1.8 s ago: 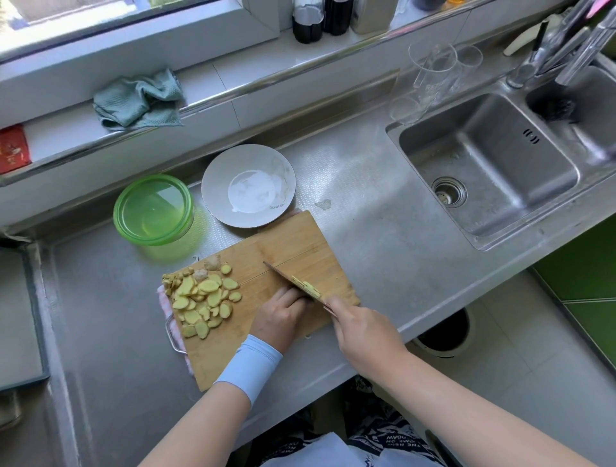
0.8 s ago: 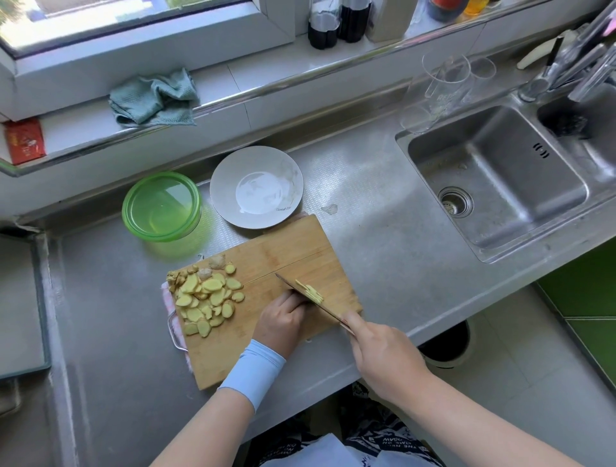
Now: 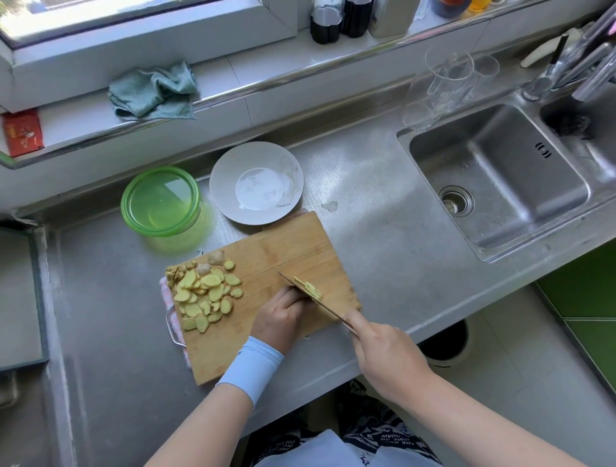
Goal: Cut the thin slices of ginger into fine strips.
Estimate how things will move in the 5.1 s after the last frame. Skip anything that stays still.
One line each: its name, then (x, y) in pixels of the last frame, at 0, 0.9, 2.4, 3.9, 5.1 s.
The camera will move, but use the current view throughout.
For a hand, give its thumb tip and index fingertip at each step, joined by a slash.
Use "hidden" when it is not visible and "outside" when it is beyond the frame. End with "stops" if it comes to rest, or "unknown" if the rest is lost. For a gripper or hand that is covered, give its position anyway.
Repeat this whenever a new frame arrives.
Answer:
kitchen cleaver: (314, 298) (313, 298) (309, 294) (305, 292) (292, 283)
right hand: (355, 331)/(346, 320) (353, 330)/(346, 322) (347, 325)/(343, 320) (342, 324)/(340, 323) (328, 311)/(326, 306)

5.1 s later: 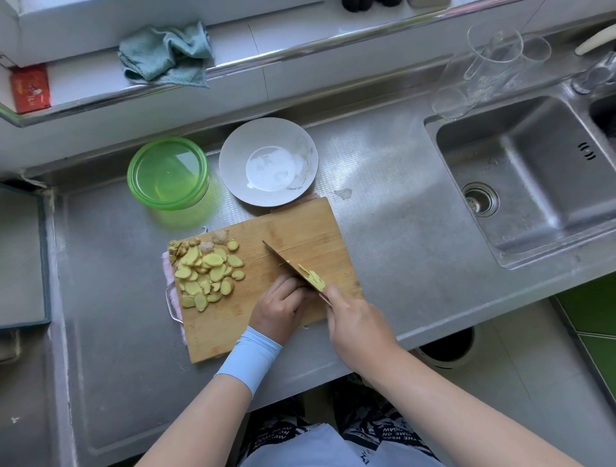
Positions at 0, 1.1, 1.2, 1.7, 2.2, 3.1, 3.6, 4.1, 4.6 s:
kitchen cleaver: (295, 271) (315, 288) (309, 283) (313, 287) (299, 275) (306, 281) (292, 269) (307, 282) (297, 275)
right hand: (330, 304)/(329, 298) (351, 324)/(348, 318) (343, 316)/(341, 313) (349, 322)/(346, 319) (334, 306)/(334, 303) (341, 314)/(341, 312) (326, 299)/(328, 298) (339, 312)/(341, 312) (332, 307)/(330, 296)

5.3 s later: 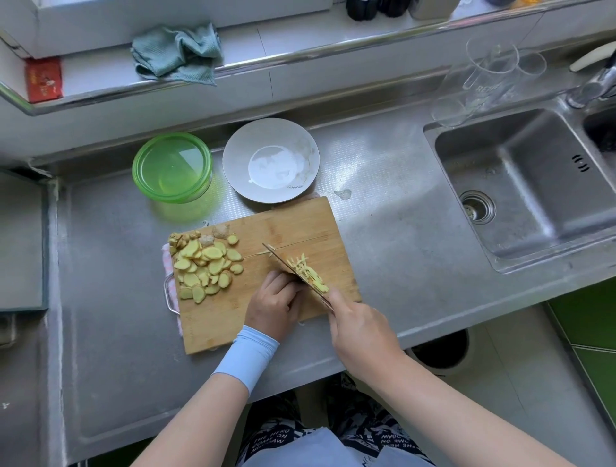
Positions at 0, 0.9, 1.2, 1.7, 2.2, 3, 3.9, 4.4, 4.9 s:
kitchen cleaver: (296, 273) (310, 286) (291, 270) (299, 278) (302, 281) (307, 290) (282, 270) (299, 283) (286, 273)
right hand: (334, 309)/(330, 301) (344, 322)/(342, 321) (327, 303)/(324, 296) (333, 310)/(332, 305) (337, 315)/(333, 306) (343, 321)/(338, 309) (323, 303)/(316, 287) (336, 317)/(331, 304) (327, 307)/(321, 292)

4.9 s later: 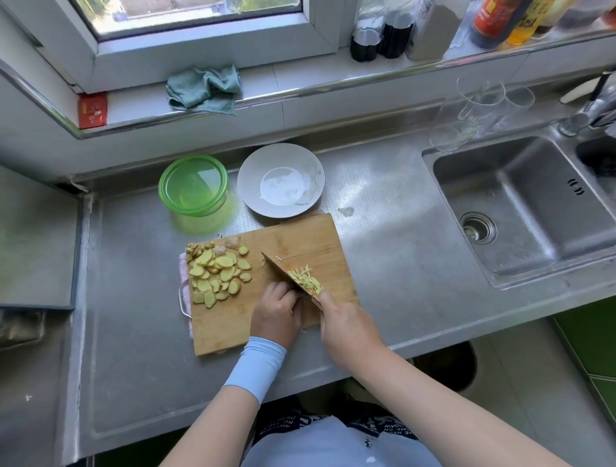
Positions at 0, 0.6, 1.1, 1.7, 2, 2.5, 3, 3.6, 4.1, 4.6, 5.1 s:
kitchen cleaver: (292, 280) (303, 289) (307, 293) (308, 295) (290, 279) (298, 285) (305, 293) (303, 292) (290, 279) (289, 279) (299, 290)
right hand: (328, 313)/(323, 299) (342, 324)/(334, 309) (340, 325)/(335, 313) (341, 327)/(333, 305) (322, 307)/(320, 296) (330, 316)/(328, 307) (338, 326)/(335, 317) (337, 323)/(331, 313) (324, 309)/(321, 299) (326, 312)/(320, 298) (332, 324)/(329, 310)

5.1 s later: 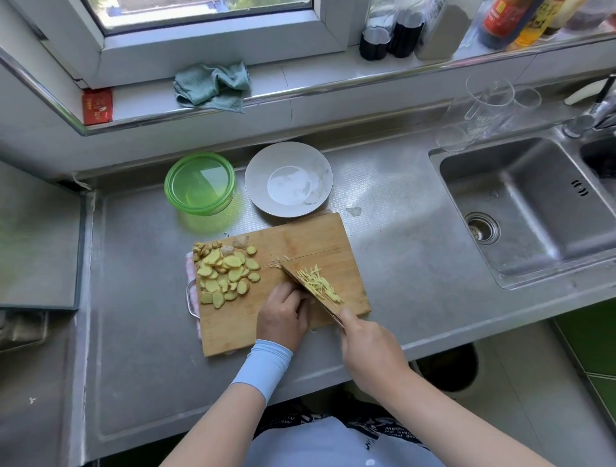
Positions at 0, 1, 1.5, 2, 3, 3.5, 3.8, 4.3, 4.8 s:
kitchen cleaver: (310, 291) (300, 284) (298, 282) (310, 293) (300, 288) (294, 281) (303, 290) (298, 287) (295, 285)
right hand: (344, 326)/(340, 311) (335, 316)/(330, 304) (332, 314)/(327, 302) (345, 328)/(339, 318) (335, 319)/(330, 308) (329, 314)/(326, 307) (337, 322)/(333, 313) (332, 320)/(327, 306) (329, 320)/(324, 308)

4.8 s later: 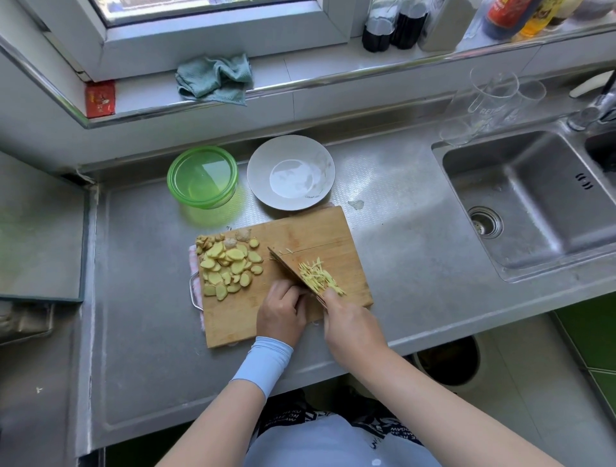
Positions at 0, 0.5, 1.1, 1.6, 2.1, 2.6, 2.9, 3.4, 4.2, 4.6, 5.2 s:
kitchen cleaver: (297, 276) (301, 280) (302, 283) (311, 291) (312, 293) (310, 291) (301, 284) (305, 287) (299, 284) (303, 289) (305, 289)
right hand: (331, 311)/(326, 300) (338, 316)/(331, 303) (337, 317)/(331, 302) (343, 325)/(336, 303) (342, 328)/(339, 310) (345, 328)/(337, 308) (336, 322)/(329, 308) (340, 325)/(334, 315) (335, 319)/(326, 304) (339, 326)/(331, 308) (341, 327)/(334, 315)

